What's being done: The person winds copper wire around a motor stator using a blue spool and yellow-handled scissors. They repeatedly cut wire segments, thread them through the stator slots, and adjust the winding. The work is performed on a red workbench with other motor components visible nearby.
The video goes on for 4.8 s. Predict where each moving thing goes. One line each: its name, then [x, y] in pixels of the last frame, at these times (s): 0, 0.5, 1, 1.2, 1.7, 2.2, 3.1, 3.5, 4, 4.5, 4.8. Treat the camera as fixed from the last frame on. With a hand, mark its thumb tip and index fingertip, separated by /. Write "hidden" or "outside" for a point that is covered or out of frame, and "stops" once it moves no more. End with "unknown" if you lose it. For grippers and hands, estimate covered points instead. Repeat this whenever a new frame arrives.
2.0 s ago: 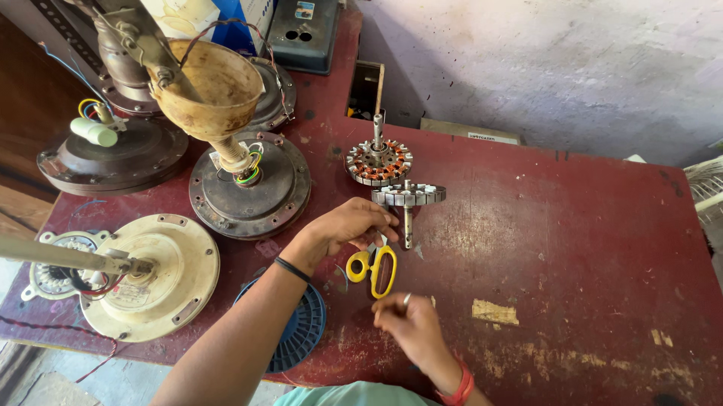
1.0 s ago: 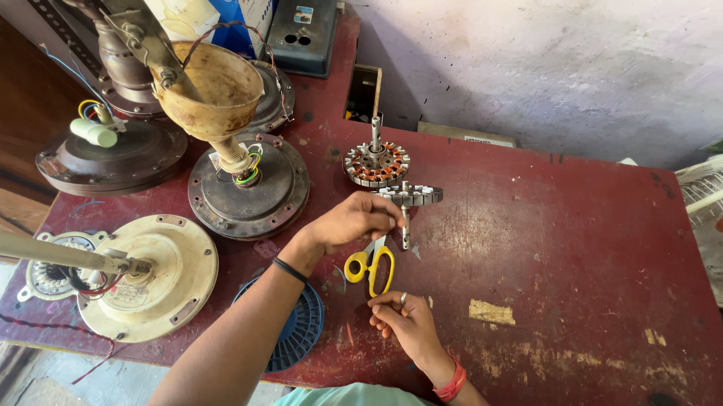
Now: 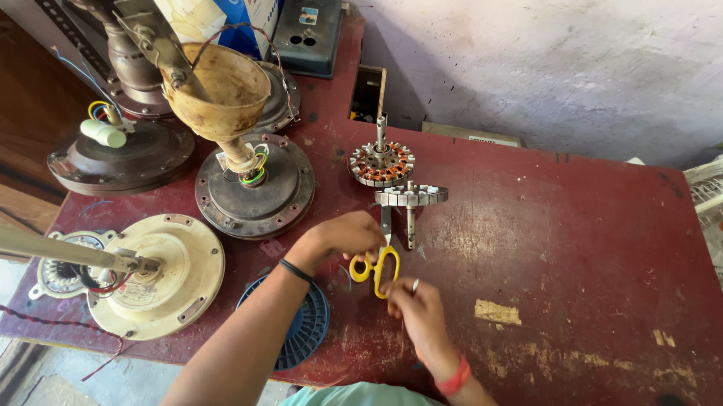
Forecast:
bare steel stator with shaft: [411, 197] [411, 197] [413, 194] [445, 196] [571, 235] [567, 241] [577, 240] stops
blue spool of copper wire: [295, 321] [295, 321] [295, 321] [295, 321] [295, 321] [295, 321] [286, 310] [278, 309] [377, 250] [377, 224] [353, 249]
left hand: [375, 251]/[382, 253] [374, 223]/[369, 230] [378, 241]/[367, 242] [380, 241]/[370, 239] [380, 243]/[371, 240] [384, 219]/[383, 211] [312, 367]/[311, 277] [303, 364]/[293, 281] [339, 236]/[340, 208] [354, 216]/[331, 191] [354, 246]/[333, 206]
right hand: [392, 292]/[384, 293] [419, 241]/[424, 232] [415, 205]/[410, 208] [447, 209]/[441, 208] [592, 233]/[596, 232] [573, 218]/[592, 204] [349, 336]/[350, 314] [354, 331]/[353, 314] [422, 250]/[367, 248] [371, 272]/[361, 281] [409, 302]/[392, 292]

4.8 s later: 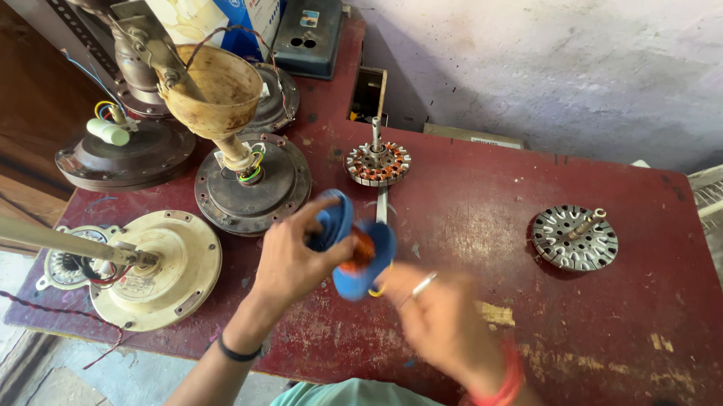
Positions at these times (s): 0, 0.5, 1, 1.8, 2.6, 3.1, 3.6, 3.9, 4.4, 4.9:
copper-wound stator: [377, 162] [377, 162] [377, 162] [377, 162] [377, 162] [375, 163] [404, 175] [434, 216] [437, 222] [444, 228]
blue spool of copper wire: [351, 246] [343, 288] [293, 276] [262, 302] stops
left hand: [350, 242]/[331, 202] [338, 252]/[329, 223] [318, 271]/[293, 231] [360, 276]/[368, 275] [353, 183]/[361, 185] [316, 176]/[328, 181] [331, 175]/[339, 183] [344, 182]/[355, 190] [355, 193]/[361, 198] [359, 195]/[361, 200]
right hand: [402, 296]/[385, 287] [389, 265]/[381, 259] [362, 276]/[358, 273] [423, 259]/[410, 258] [438, 249]/[440, 248] [361, 192]/[359, 165] [412, 167]/[423, 164] [448, 203]/[457, 219] [450, 215]/[454, 213] [491, 214]/[472, 194]

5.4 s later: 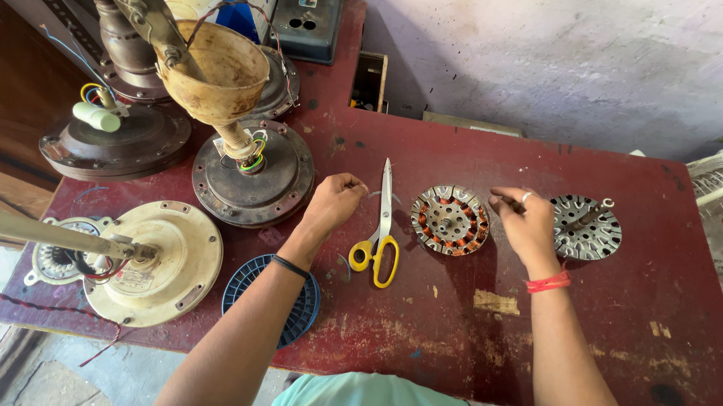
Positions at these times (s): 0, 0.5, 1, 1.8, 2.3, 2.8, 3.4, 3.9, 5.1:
copper-wound stator: [450, 220] [450, 220] [450, 220] [450, 220] [448, 220] [449, 226] [438, 231] [445, 231] [453, 221]
left hand: [361, 189]/[364, 193] [359, 187]/[364, 194] [366, 188]/[364, 194] [364, 183]/[372, 193] [448, 220]/[441, 196] [456, 250]/[465, 216] [437, 234]/[451, 216] [459, 238]/[455, 239] [461, 221]/[440, 239]
right hand: [493, 202]/[492, 190] [530, 189]/[523, 185] [501, 198]/[504, 196] [491, 211]/[488, 209] [477, 221]/[469, 226] [471, 255]/[469, 250] [451, 241]/[452, 244] [467, 226]/[465, 235] [487, 213]/[489, 222]

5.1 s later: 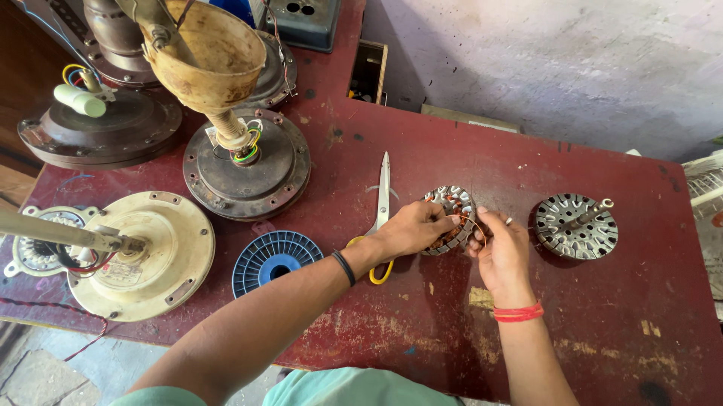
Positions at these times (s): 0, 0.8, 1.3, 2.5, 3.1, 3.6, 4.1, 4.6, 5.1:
copper-wound stator: [448, 220] [439, 230] [435, 234] [439, 219] [452, 213] [433, 184] [423, 181] [424, 192] [422, 207]
left hand: [456, 220]/[434, 237] [461, 236]/[429, 255] [439, 226]/[423, 246] [423, 191]/[426, 201] [437, 225]/[443, 204] [416, 181]/[416, 167] [403, 170]/[405, 160] [404, 191]/[411, 178] [393, 200]/[408, 191]
right hand: [482, 212]/[485, 221] [454, 272]/[451, 277] [440, 304]/[442, 313] [470, 236]/[463, 234] [476, 224]/[472, 222] [456, 209]/[454, 201] [462, 207]/[457, 201] [489, 181]/[484, 178] [481, 199]/[477, 194]

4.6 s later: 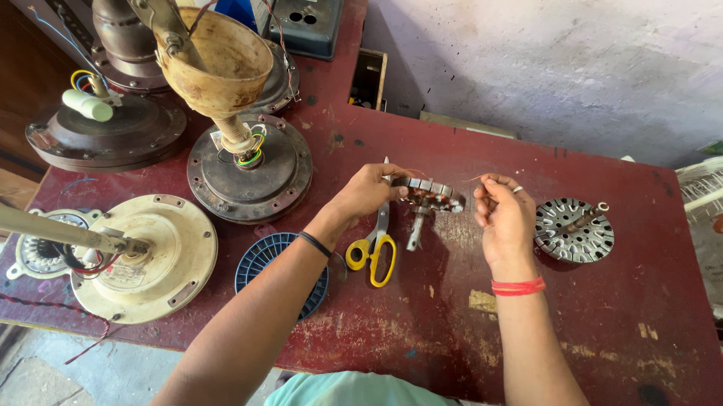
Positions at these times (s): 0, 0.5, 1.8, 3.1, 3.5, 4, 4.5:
copper-wound stator: [426, 194] [424, 209] [415, 185] [418, 192] [417, 189] [427, 186] [431, 185]
yellow-handled scissors: [378, 232] [378, 232] [378, 232] [378, 232] [378, 232] [378, 232] [398, 225]
left hand: [407, 192]/[413, 180] [396, 201]/[410, 192] [387, 157]/[378, 173] [395, 156]/[405, 178] [378, 141]/[386, 159] [398, 153]/[401, 174] [415, 166]/[415, 189]
right hand: [490, 183]/[485, 180] [483, 200]/[478, 195] [454, 225]/[450, 202] [429, 169]/[429, 157] [419, 201]/[437, 197] [412, 221]/[422, 214] [394, 239]/[410, 229]

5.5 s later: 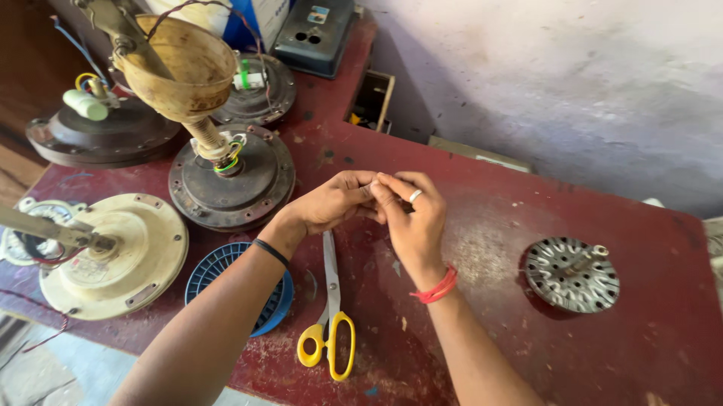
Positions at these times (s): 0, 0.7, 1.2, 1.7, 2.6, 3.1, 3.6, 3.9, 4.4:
left hand: [381, 185]/[394, 194] [382, 187]/[398, 200] [414, 158]/[420, 178] [401, 159]/[397, 179] [385, 151]/[400, 170] [393, 156]/[395, 185] [394, 152]/[398, 173] [395, 154]/[397, 174] [393, 155]/[396, 161]
right hand: [376, 186]/[382, 174] [383, 168]/[381, 169] [407, 152]/[404, 149] [425, 145]/[423, 143] [396, 154]/[393, 148] [405, 151]/[397, 150] [447, 132]/[448, 138] [416, 164]/[416, 145] [408, 159]/[410, 154]

